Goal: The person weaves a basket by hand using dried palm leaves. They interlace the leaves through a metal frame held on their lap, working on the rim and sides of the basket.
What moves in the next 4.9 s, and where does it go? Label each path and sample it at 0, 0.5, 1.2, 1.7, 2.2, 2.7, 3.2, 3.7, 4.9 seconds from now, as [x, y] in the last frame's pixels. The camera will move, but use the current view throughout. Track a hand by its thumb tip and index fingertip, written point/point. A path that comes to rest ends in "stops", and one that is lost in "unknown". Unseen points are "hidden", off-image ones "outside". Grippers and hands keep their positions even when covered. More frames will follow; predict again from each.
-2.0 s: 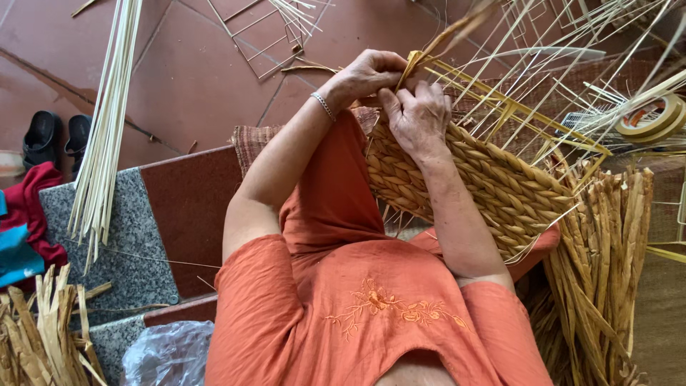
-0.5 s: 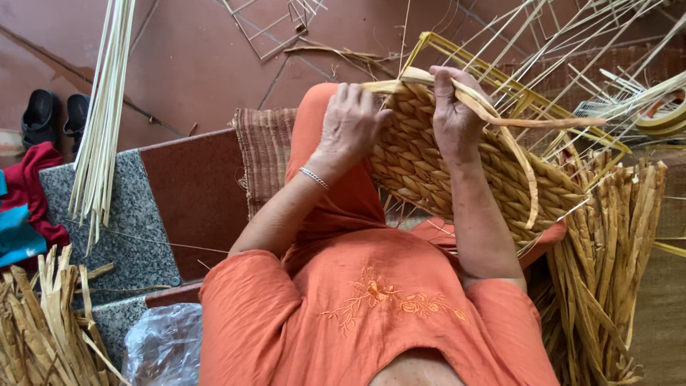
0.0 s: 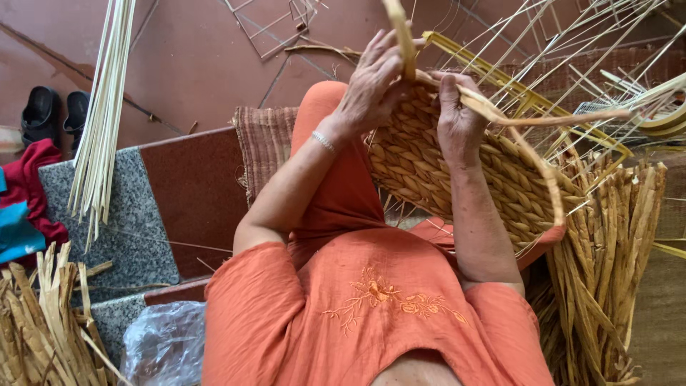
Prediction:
woven basket on yellow metal frame: [482, 152] [484, 148] [482, 159] [481, 153] [498, 155] [496, 155] [505, 164] [497, 164] [493, 159]
left hand: [404, 77]/[407, 65] [388, 67]/[386, 67] [419, 77]/[423, 56] [411, 66]/[419, 62] [406, 70]/[407, 71] [422, 74]/[425, 65] [425, 68]/[429, 40] [432, 88]/[441, 71] [447, 79]/[439, 79]
right hand: [447, 77]/[436, 76] [451, 62]/[438, 66] [444, 58]/[441, 50] [436, 62]/[441, 70] [434, 104]/[431, 96] [455, 186]/[471, 187] [446, 89]/[442, 78] [447, 82]/[454, 59] [423, 152]/[446, 150]

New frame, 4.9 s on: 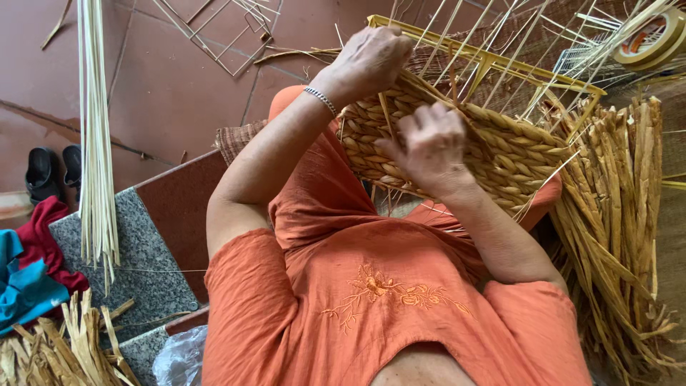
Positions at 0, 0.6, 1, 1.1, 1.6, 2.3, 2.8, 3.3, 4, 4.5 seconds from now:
woven basket on yellow metal frame: [461, 123] [455, 128] [455, 125] [456, 125] [457, 130] [437, 119] [452, 121] [469, 134] [462, 122] [454, 123]
left hand: [400, 57]/[392, 59] [398, 91]/[389, 77] [403, 67]/[398, 60] [400, 73]/[395, 68] [400, 65]/[399, 61] [378, 62]/[376, 60] [390, 62]/[388, 54] [393, 70]/[391, 67] [382, 81]/[382, 78] [394, 51]/[405, 35]
right hand: [389, 132]/[411, 125] [458, 45]/[469, 52] [448, 79]/[461, 77] [431, 75]/[452, 76] [488, 120]/[511, 132] [594, 161]/[596, 165] [599, 165]/[602, 165] [653, 107]/[651, 101] [401, 71]/[414, 77] [412, 102]/[426, 101]

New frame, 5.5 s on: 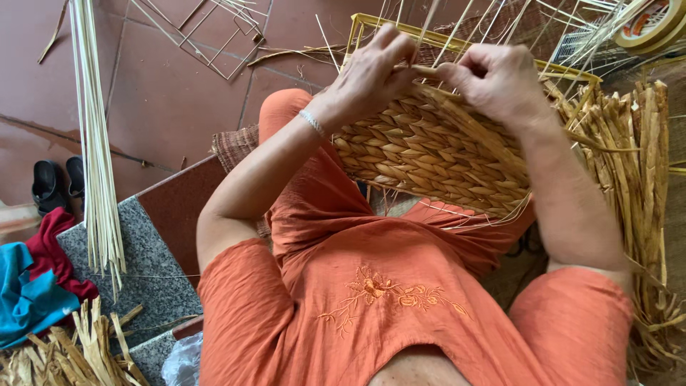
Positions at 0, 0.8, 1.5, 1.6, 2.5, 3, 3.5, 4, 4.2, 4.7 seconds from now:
left hand: [413, 69]/[404, 60] [423, 57]/[425, 63] [437, 97]/[419, 84] [430, 83]/[423, 77] [424, 72]/[419, 65] [433, 62]/[435, 58] [430, 105]/[433, 86] [433, 87]/[437, 76] [419, 90]/[428, 84] [435, 62]/[446, 44]
right hand: [452, 72]/[461, 80] [454, 114]/[467, 114] [515, 85]/[524, 91] [532, 80]/[525, 93] [453, 77]/[481, 81] [423, 135]/[458, 102] [445, 93]/[482, 70] [458, 86]/[481, 68] [449, 77]/[473, 82] [481, 114]/[500, 113]

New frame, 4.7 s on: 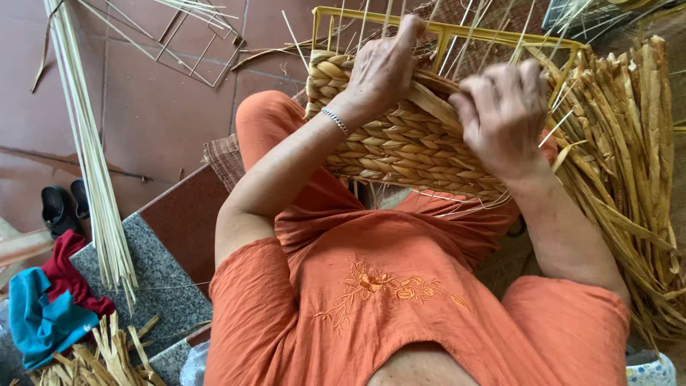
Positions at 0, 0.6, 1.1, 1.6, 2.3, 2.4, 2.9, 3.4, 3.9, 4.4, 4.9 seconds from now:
dried palm leaf strand: hidden [540, 63] outside [492, 47] [454, 30] [472, 74] [431, 58] [473, 43] [458, 51] [455, 59] [499, 66]
left hand: [404, 49]/[411, 29] [413, 80]/[427, 74] [409, 47]/[407, 43] [422, 80]/[407, 92] [382, 21]/[388, 22] [404, 38]/[404, 41] [396, 12]/[402, 19] [396, 27]/outside outside/[381, 2] outside [346, 12]/outside
right hand: [453, 98]/[473, 95] [619, 63]/[637, 38] [438, 49]/[439, 55] [441, 59]/[433, 50] [454, 46]/[458, 51] [455, 44]/[461, 51] [475, 77]/[480, 79] [543, 64]/[531, 73] [562, 72]/[535, 88] [573, 96]/[550, 105] [594, 96]/[568, 103]

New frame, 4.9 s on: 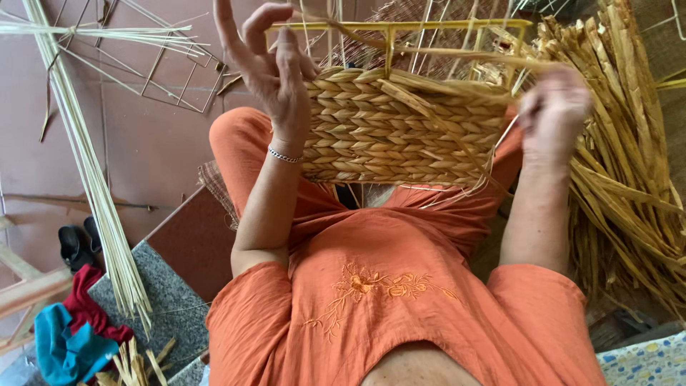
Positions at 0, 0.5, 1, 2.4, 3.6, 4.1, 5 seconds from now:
woven basket on yellow metal frame: [394, 107] [388, 107] [383, 105] [381, 104] [391, 100] [385, 95] [387, 102]
dried palm leaf strand: [461, 54] [478, 57] [528, 90] [555, 127] [528, 189] [498, 163] hidden
dried palm leaf strand: hidden hidden hidden hidden hidden [506, 37] [536, 101]
left hand: [286, 32]/[247, 2] [366, 75]/[371, 70] [399, 59]/[385, 67] [391, 82]/[388, 81] [392, 66]/[398, 53] [388, 71]/[392, 63] [399, 76]/[400, 75]
right hand: [560, 68]/[535, 79] [603, 73]/[569, 74] [523, 107]/[514, 131] [416, 59]/[425, 59] [568, 148]/[571, 153] [552, 55]/[557, 57] [410, 75]/[426, 79]

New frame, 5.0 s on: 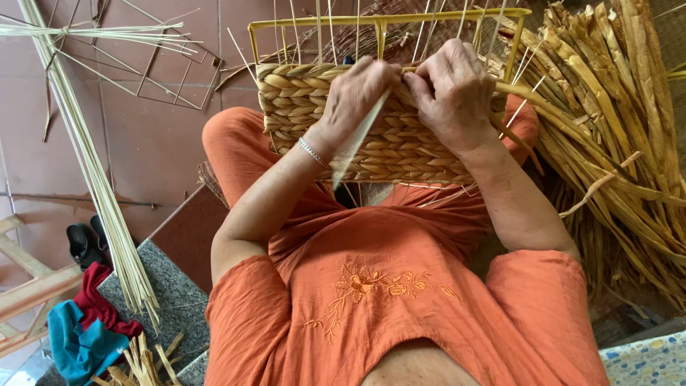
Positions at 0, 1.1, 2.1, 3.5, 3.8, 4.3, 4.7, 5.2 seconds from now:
dried palm leaf strand: [536, 99] [510, 129] hidden hidden hidden hidden hidden hidden
left hand: [396, 75]/[397, 74] [426, 93]/[404, 86] [422, 42]/outside [423, 77]/[429, 84] [437, 50]/[429, 38] [453, 55]/[464, 55] [454, 77]/[473, 51] [470, 100]/[447, 80]
right hand: [407, 74]/[424, 78] [499, 40]/[524, 34] [460, 117]/[489, 86] [455, 65]/[479, 59] [474, 84]/[484, 84] [522, 91]/[532, 88] [498, 79]/[524, 45] [539, 43]/[550, 28]

